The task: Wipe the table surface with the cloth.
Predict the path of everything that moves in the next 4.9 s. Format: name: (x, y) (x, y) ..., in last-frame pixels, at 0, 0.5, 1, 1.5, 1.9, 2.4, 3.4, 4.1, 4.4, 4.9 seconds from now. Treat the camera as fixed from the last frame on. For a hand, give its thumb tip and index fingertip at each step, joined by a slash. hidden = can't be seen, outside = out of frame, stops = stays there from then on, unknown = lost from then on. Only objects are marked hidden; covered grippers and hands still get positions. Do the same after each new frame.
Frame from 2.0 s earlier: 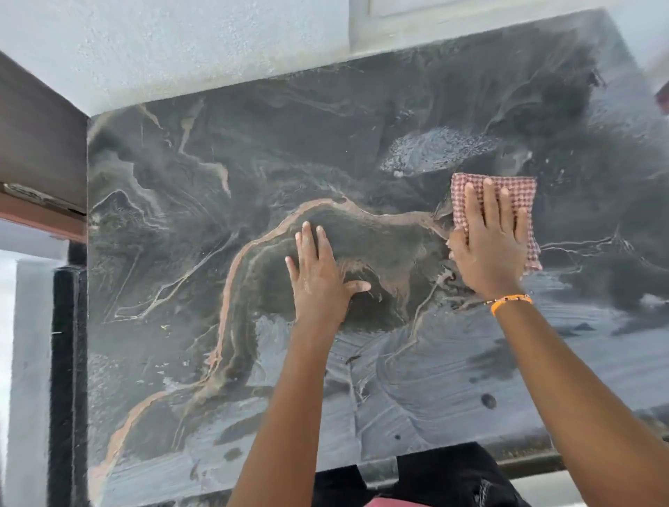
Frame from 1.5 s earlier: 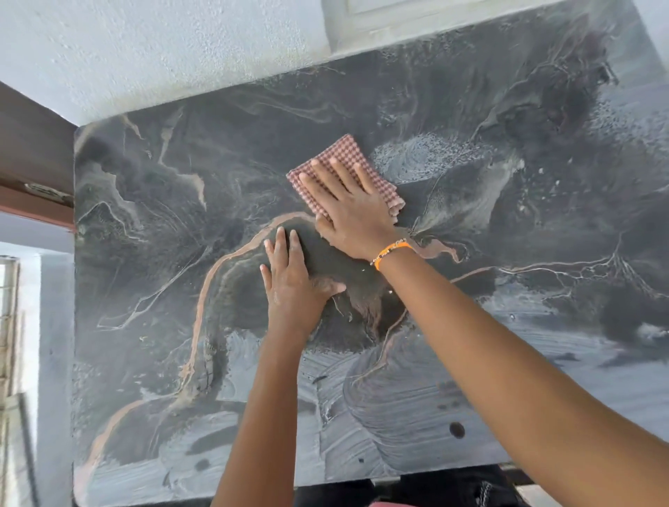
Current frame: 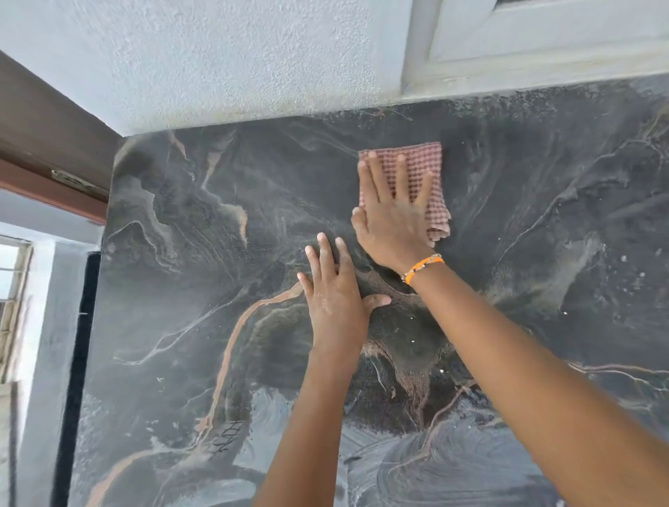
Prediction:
red and white checkered cloth: (403, 190) (408, 138) (588, 152) (367, 162) (297, 238) (563, 265) (567, 324) outside (552, 264) outside
left hand: (387, 291)/(336, 234) (418, 292)/(372, 225) (449, 311)/(397, 230) (388, 348)/(310, 285) (383, 385)/(295, 321) (398, 392)/(324, 325) (506, 465)/(449, 370) (590, 400)/(547, 320) (594, 403)/(518, 326) (652, 352)/(577, 277)
right hand: (358, 207)/(367, 162) (368, 152)/(373, 109) (538, 153)/(564, 111) (324, 181)/(333, 138) (276, 287)/(253, 245) (509, 266)/(526, 219) (522, 341)/(517, 291) outside (520, 303)/(503, 257) outside

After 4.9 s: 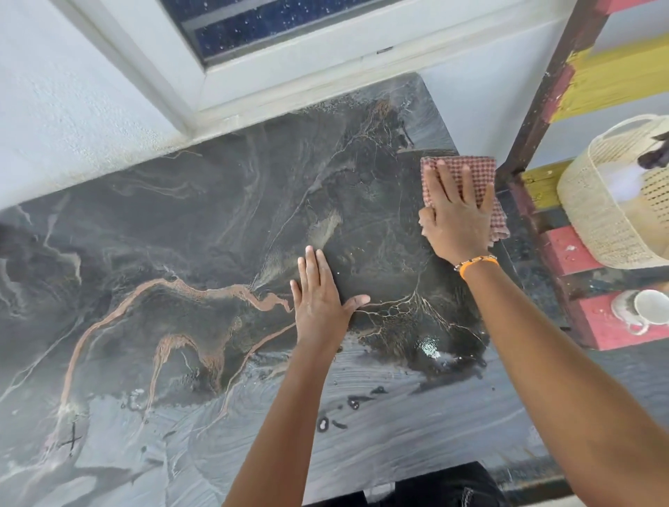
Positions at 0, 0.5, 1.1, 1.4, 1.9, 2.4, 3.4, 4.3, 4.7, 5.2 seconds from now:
red and white checkered cloth: (462, 199) (353, 197) (408, 179) (306, 140) (397, 100) (438, 152) (320, 258) (317, 307) (343, 339) (508, 338)
left hand: (369, 290)/(314, 247) (344, 297)/(336, 306) (365, 245)/(312, 204) (364, 244)/(311, 204) (364, 244)/(311, 205) (364, 242)/(311, 203) (349, 365)/(267, 313) (250, 388)/(253, 395) (293, 433)/(269, 392) (322, 435)/(281, 383)
right hand: (426, 211)/(430, 172) (329, 232)/(314, 196) (375, 197)/(374, 158) (281, 169)/(267, 140) (370, 114)/(367, 82) (404, 160)/(414, 124) (301, 297)/(277, 262) (284, 335)/(279, 293) (321, 379)/(302, 336) (469, 340)/(482, 300)

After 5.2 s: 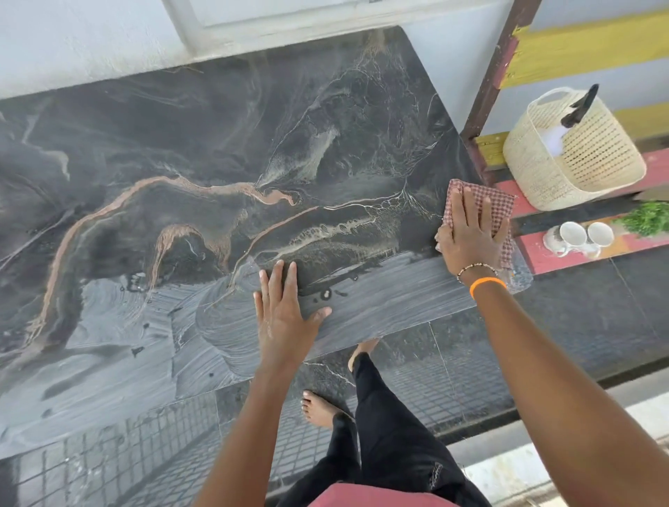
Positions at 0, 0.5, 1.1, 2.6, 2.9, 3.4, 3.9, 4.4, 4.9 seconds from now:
red and white checkered cloth: (477, 222) (311, 268) (246, 278) (128, 305) (77, 297) outside (26, 341) outside (8, 347)
left hand: (326, 304)/(288, 259) (238, 319)/(219, 282) (167, 361)/(130, 330) (46, 357)/outside (15, 386)/outside outside outside outside outside
right hand: (446, 228)/(457, 195) (277, 286)/(281, 245) (214, 293)/(226, 251) (96, 324)/(115, 280) (47, 319)/(61, 272) outside outside/(3, 323) outside (4, 386)/outside

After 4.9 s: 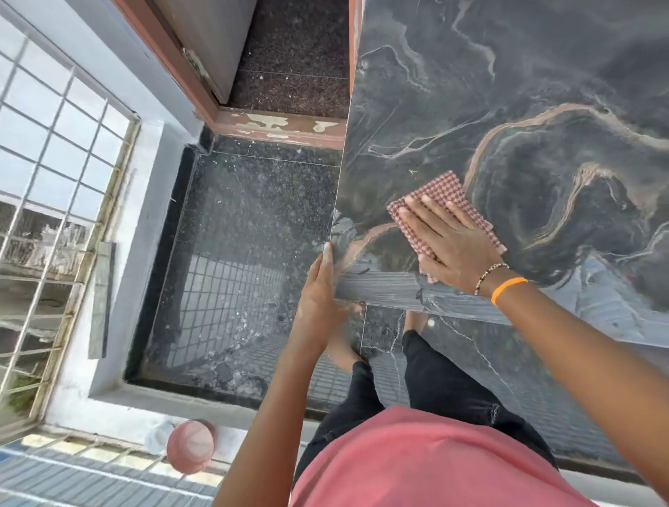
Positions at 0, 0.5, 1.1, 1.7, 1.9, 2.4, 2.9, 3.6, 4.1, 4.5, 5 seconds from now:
red and white checkered cloth: (444, 222) (410, 242) (357, 274) (499, 296) (442, 285) (444, 274) outside (549, 294) outside outside outside
left hand: (361, 309)/(325, 240) (357, 305)/(320, 250) (319, 328)/(323, 296) (329, 297)/(324, 288) (328, 295)/(325, 288) (398, 312)/(398, 298) (465, 321)/(455, 318) (495, 323)/(481, 317) (635, 346)/(628, 325) (629, 346)/(629, 326) outside/(663, 333)
right hand: (422, 252)/(407, 207) (373, 255)/(386, 210) (344, 314)/(319, 273) (462, 298)/(484, 257) (395, 280)/(426, 241) (416, 312)/(404, 261) (643, 296)/(664, 252) (516, 329)/(504, 279) outside outside outside

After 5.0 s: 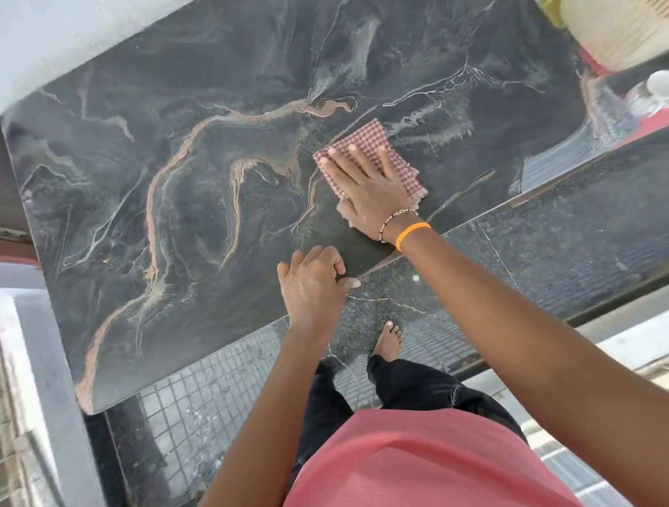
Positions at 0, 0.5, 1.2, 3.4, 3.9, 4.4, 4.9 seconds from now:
red and white checkered cloth: (369, 167) (570, 139) (481, 186) hidden hidden (224, 335) (110, 396)
left hand: (358, 279)/(336, 272) (411, 253)/(387, 247) (433, 255)/(414, 246) (431, 246)/(426, 247) (297, 338)/(295, 330) (181, 417)/(179, 410) (115, 472)/(104, 476)
right hand: (345, 201)/(329, 161) (526, 146)/(548, 101) (459, 221)/(441, 183) unknown

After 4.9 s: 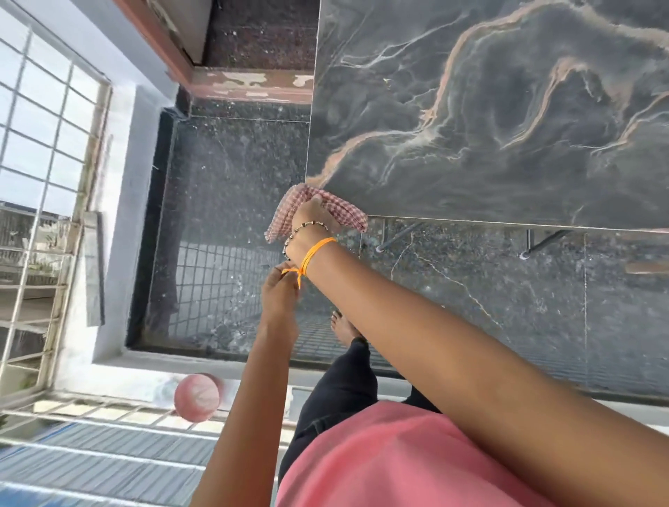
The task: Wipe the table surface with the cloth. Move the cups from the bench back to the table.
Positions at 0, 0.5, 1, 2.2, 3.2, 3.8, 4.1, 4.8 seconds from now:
red and white checkered cloth: (314, 209) (344, 252) (629, 260) outside outside stops
left hand: (294, 276)/(300, 271) (347, 273)/(366, 269) (648, 261)/(659, 275) outside outside outside outside outside
right hand: (316, 205)/(315, 223) (372, 237)/(358, 240) (661, 271)/outside outside outside outside outside outside

